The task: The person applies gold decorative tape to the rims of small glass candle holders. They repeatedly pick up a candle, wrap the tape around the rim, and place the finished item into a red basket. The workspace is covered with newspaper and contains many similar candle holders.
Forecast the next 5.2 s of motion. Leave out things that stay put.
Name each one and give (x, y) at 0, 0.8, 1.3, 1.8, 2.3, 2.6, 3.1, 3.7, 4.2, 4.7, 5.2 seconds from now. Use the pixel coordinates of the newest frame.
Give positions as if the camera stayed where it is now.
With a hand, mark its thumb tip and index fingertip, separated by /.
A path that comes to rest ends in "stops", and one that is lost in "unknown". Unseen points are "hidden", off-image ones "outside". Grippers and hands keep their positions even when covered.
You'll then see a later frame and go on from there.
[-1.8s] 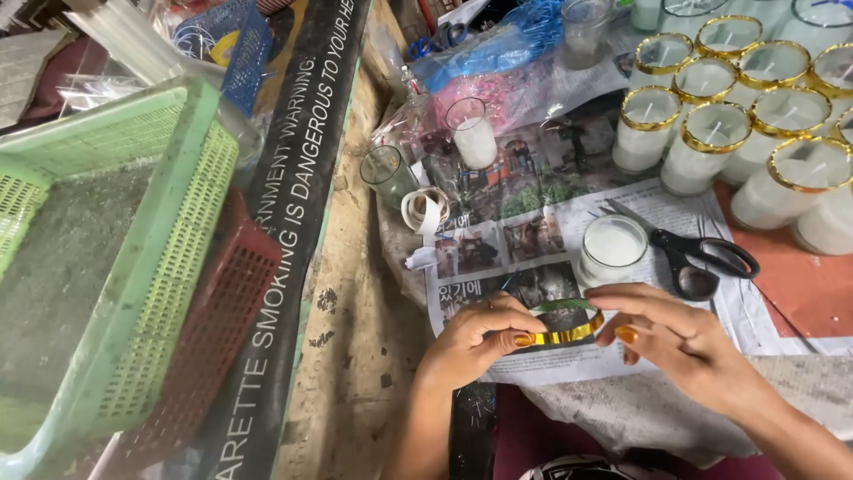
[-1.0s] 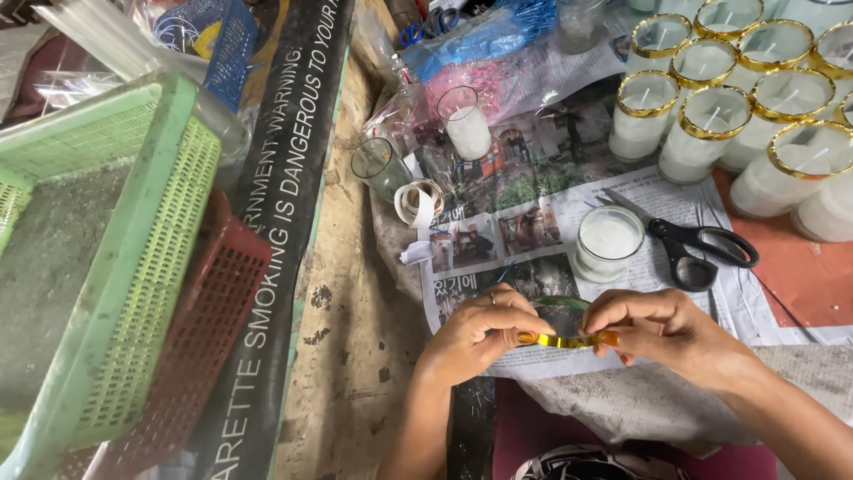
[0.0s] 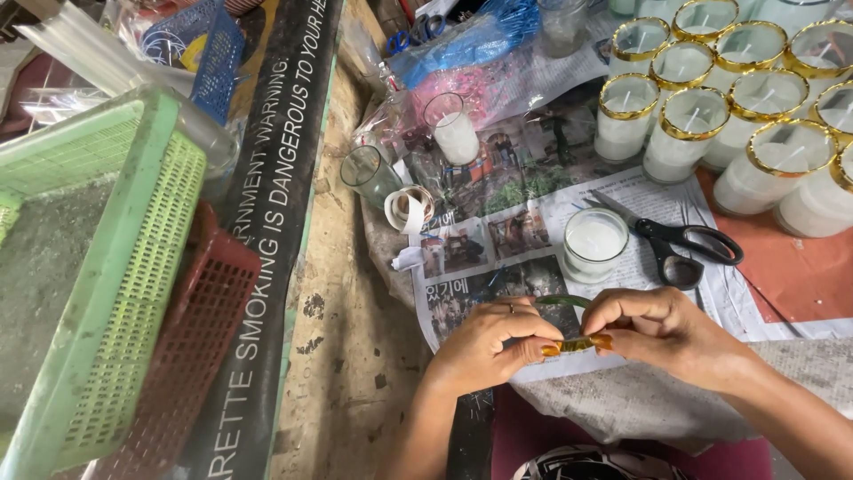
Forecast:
gold tape roll: (560, 324) (550, 317) (539, 312) (540, 317) (562, 341) (562, 340) (539, 316) (532, 309) (530, 314) (547, 327) (509, 273)
left hand: (554, 346)/(562, 342) (573, 341)/(567, 348) (579, 339)/(559, 350) (556, 342)/(560, 338) (550, 341)/(557, 342) (552, 340)/(559, 341) (565, 341)/(555, 345) (570, 333)/(553, 338) (559, 328)/(549, 337) (596, 364)/(568, 358) (557, 288)/(520, 298)
right hand: (598, 340)/(586, 346) (607, 327)/(596, 323) (595, 315)/(587, 311) (604, 324)/(576, 305) (591, 346)/(577, 349) (593, 349)/(581, 351) (595, 326)/(583, 318) (591, 313)/(582, 307) (622, 307)/(607, 293) (600, 329)/(591, 329) (636, 276)/(636, 273)

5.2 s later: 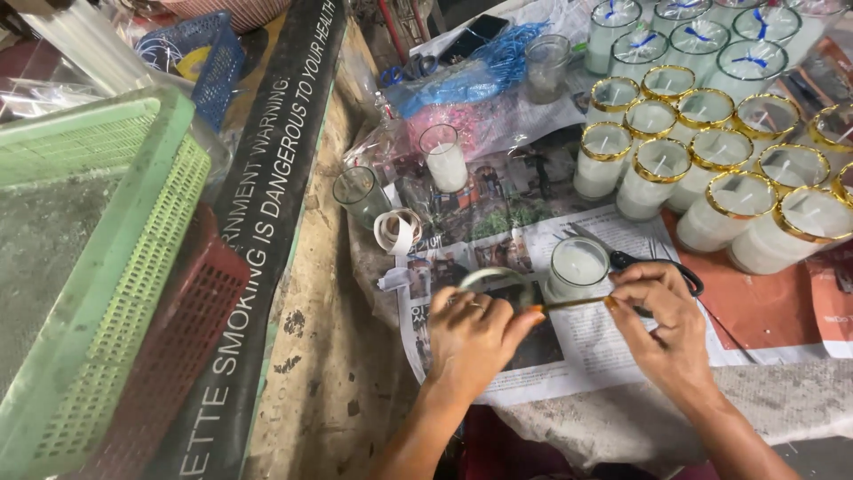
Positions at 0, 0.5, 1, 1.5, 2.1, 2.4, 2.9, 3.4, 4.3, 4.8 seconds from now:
gold tape roll: (496, 296) (467, 274) (471, 272) (471, 270) (476, 267) (477, 267) (475, 267) (470, 258) (514, 243) (518, 279)
left hand: (542, 311)/(505, 320) (501, 296)/(476, 312) (505, 294)/(477, 309) (504, 293)/(479, 306) (511, 294)/(483, 303) (515, 294)/(486, 303) (511, 295)/(487, 302) (503, 283)/(482, 288) (546, 273)/(519, 276) (569, 296)/(539, 315)
right hand: (611, 303)/(611, 300) (646, 301)/(641, 301) (641, 299)/(642, 299) (642, 297)/(640, 294) (629, 275)/(628, 267) (621, 264)/(619, 257) (606, 240)/(616, 242) (554, 298)/(591, 223) (586, 305)/(568, 243) (565, 310)/(592, 241)

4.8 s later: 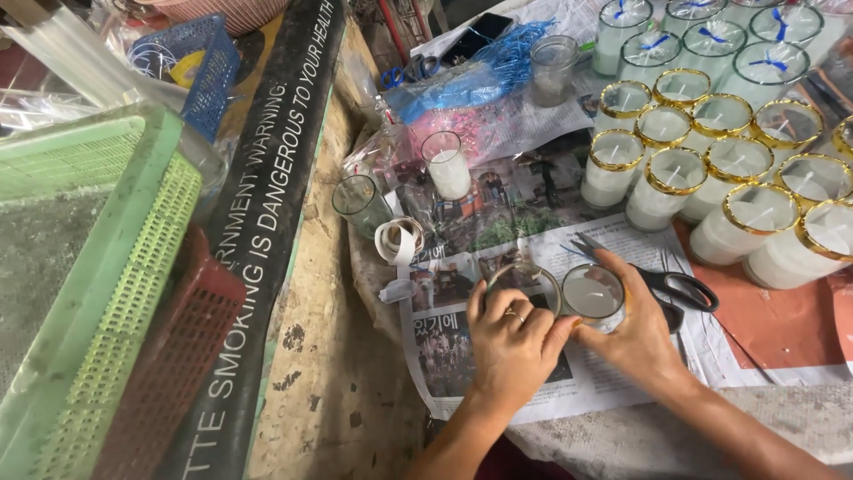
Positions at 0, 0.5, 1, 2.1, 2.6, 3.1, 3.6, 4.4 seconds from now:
gold tape roll: (522, 293) (502, 264) (534, 253) (523, 245) (532, 250) (527, 297) (499, 241) (530, 258)
left hand: (577, 313)/(544, 331) (531, 306)/(506, 297) (556, 296)/(536, 283) (546, 282)/(518, 283) (556, 284)/(535, 282) (576, 313)/(550, 333) (522, 279)/(504, 272) (552, 291)/(536, 285)
right hand: (572, 324)/(599, 252) (584, 336)/(593, 272) (601, 332)/(583, 266) (593, 337)/(595, 272) (584, 348)/(597, 241) (577, 331)/(593, 263) (588, 333)/(604, 269) (587, 327)/(580, 261)

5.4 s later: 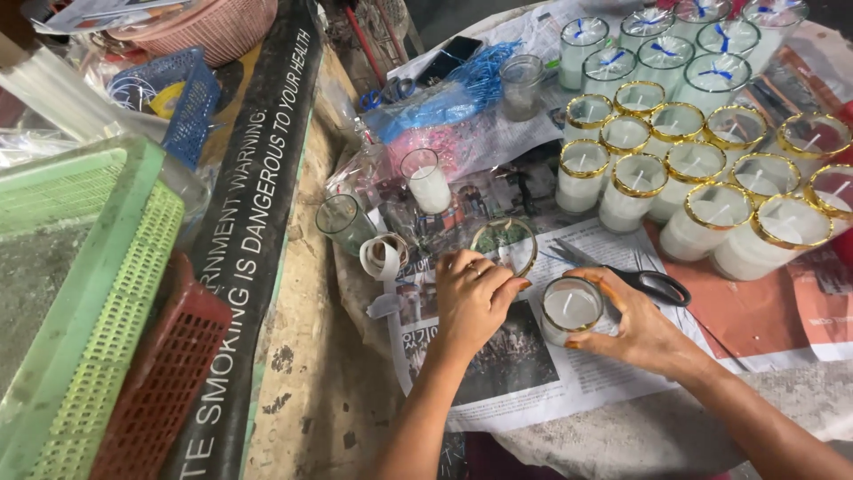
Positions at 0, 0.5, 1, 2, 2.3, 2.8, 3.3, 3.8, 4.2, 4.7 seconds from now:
gold tape roll: (504, 249) (513, 265) (504, 266) (432, 284) (433, 294) stops
small glass with white candle: (570, 311) (566, 309) (566, 309) (566, 309) (554, 314) (557, 287) (561, 281) stops
black-handled scissors: (620, 277) (616, 279) (641, 241) (635, 260) (612, 283) stops
left hand: (527, 277)/(508, 281) (534, 280)/(519, 294) (524, 285)/(512, 296) (465, 291)/(460, 277) (573, 350)/(536, 279) (572, 312)/(516, 247) (498, 333)/(443, 274) (506, 331)/(488, 298) (609, 324)/(604, 321) (558, 307)/(557, 308)
right hand: (567, 345)/(567, 276) (641, 293)/(631, 269) (675, 272)/(650, 235) (664, 268)/(664, 270) (655, 313)/(642, 285) outside outside outside/(847, 309) (661, 314)/(636, 323) (613, 315)/(602, 301)

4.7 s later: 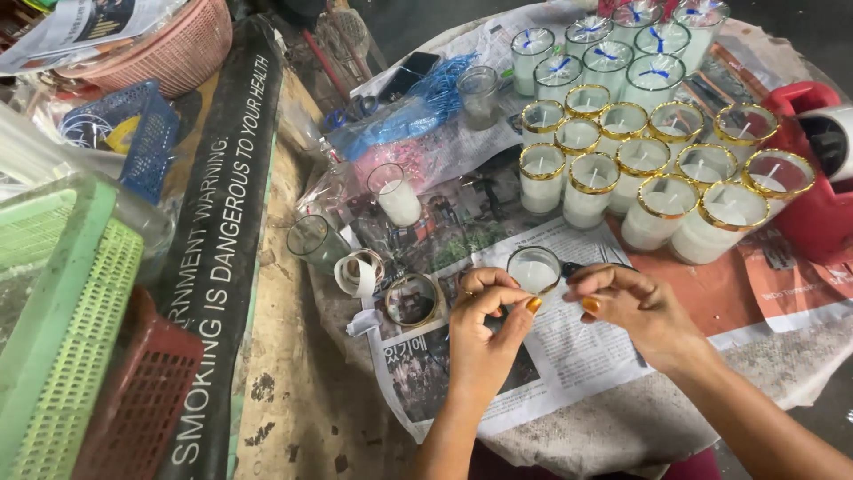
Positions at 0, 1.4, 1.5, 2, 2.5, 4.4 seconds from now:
left hand: (533, 303)/(533, 304) (513, 288)/(503, 284) (509, 285)/(501, 283) (534, 297)/(534, 295) (529, 300)/(517, 298) (543, 309)/(515, 241)
right hand: (588, 306)/(577, 294) (566, 288)/(568, 278) (567, 285)/(568, 278) (554, 303)/(547, 299) (544, 290)/(560, 298) (762, 291)/(736, 281)

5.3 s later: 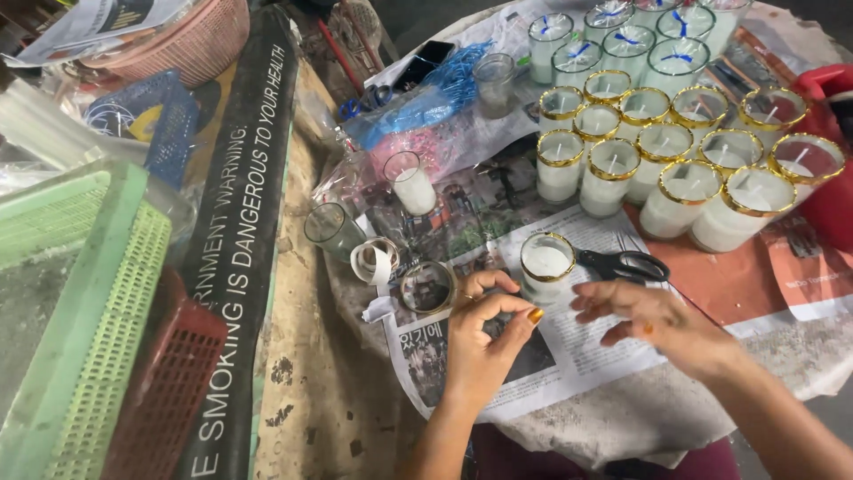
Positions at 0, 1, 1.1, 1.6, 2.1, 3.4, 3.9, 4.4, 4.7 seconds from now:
small glass with white candle: (545, 268) (545, 268) (545, 268) (553, 273) (555, 269) (554, 273) (554, 273) (557, 272) (568, 280)
left hand: (530, 312)/(531, 316) (524, 268)/(521, 267) (531, 271)/(526, 268) (521, 276)/(519, 274) (553, 283)/(541, 292) (515, 292)/(521, 278) (487, 291)/(493, 281) (567, 302)/(536, 227) (553, 307)/(515, 259)
right hand: (638, 322)/(579, 297) (568, 287)/(573, 281) (572, 284)/(576, 278) (595, 268)/(590, 263) (567, 283)/(570, 286) outside outside unknown

